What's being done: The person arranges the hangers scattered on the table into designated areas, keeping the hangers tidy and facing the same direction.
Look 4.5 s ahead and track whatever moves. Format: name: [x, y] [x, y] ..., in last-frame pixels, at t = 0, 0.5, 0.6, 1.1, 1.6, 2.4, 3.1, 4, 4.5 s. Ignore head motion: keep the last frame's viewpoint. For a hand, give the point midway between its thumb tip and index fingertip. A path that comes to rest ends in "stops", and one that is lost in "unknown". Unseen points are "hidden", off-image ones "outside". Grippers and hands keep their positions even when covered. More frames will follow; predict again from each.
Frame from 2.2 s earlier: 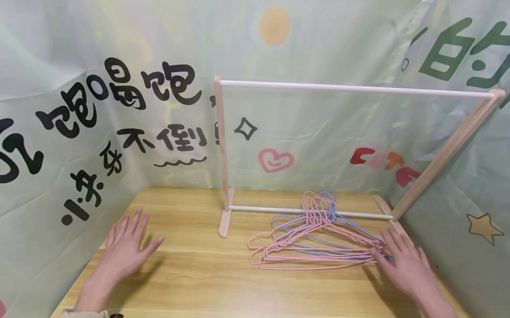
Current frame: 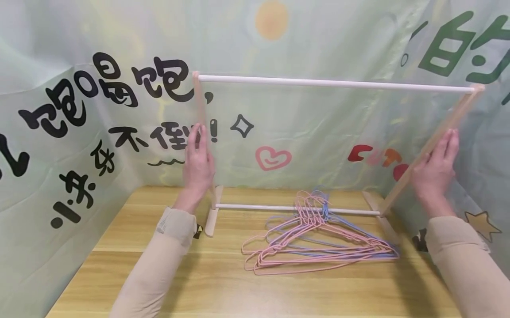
wooden hanger rack with white rails: [317, 146] [286, 145] [280, 145] [268, 144] stops
left hand: [209, 136] [179, 135] [173, 135] [160, 137] [160, 138] [156, 78] [174, 74] [183, 111] [226, 165]
right hand: [448, 140] [412, 137] [405, 136] [390, 134] [389, 135] [352, 184] [341, 225] [390, 115] [386, 80]

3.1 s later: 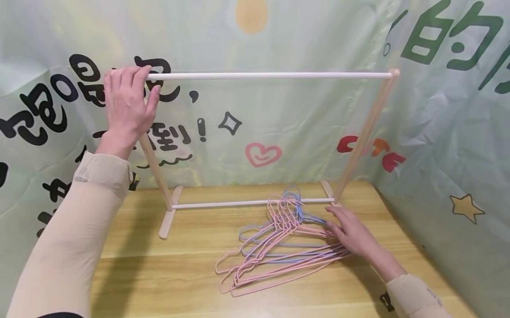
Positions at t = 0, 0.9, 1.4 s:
left hand: [156, 73] [166, 111] [214, 164]
right hand: [333, 217] [374, 106] [369, 72]

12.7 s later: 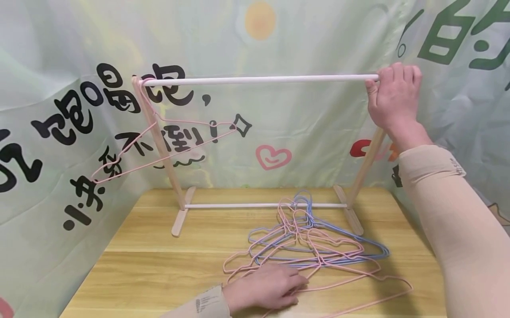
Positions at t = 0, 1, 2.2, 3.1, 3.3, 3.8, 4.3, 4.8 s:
pink wire hanger: [335, 291] [332, 284] [276, 200] [180, 140] [174, 137] [169, 140] stops
left hand: [308, 294] [300, 272] [238, 208] [151, 154] [144, 149] [140, 147] stops

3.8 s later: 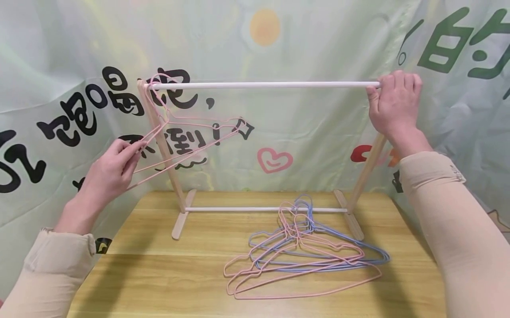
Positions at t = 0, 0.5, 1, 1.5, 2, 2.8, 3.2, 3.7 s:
left hand: [144, 149] [142, 150] [142, 151] [139, 150] [145, 162] [230, 206] [264, 230] [281, 251]

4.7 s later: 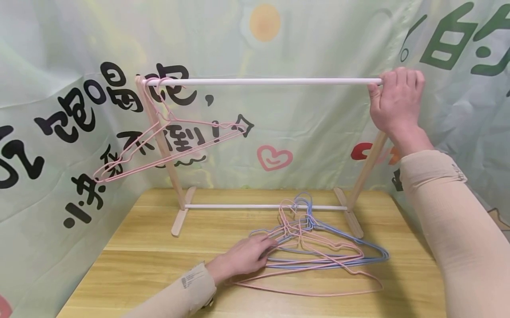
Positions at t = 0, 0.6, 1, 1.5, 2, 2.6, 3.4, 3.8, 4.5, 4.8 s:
pink wire hanger: [301, 267] [303, 266] [302, 261] [297, 242] [274, 201] [222, 157] [181, 140] [177, 142] [178, 146] [178, 146]
left hand: [277, 252] [276, 247] [275, 243] [266, 229] [238, 201] [185, 163] [142, 142] [140, 143] [142, 146] [143, 146]

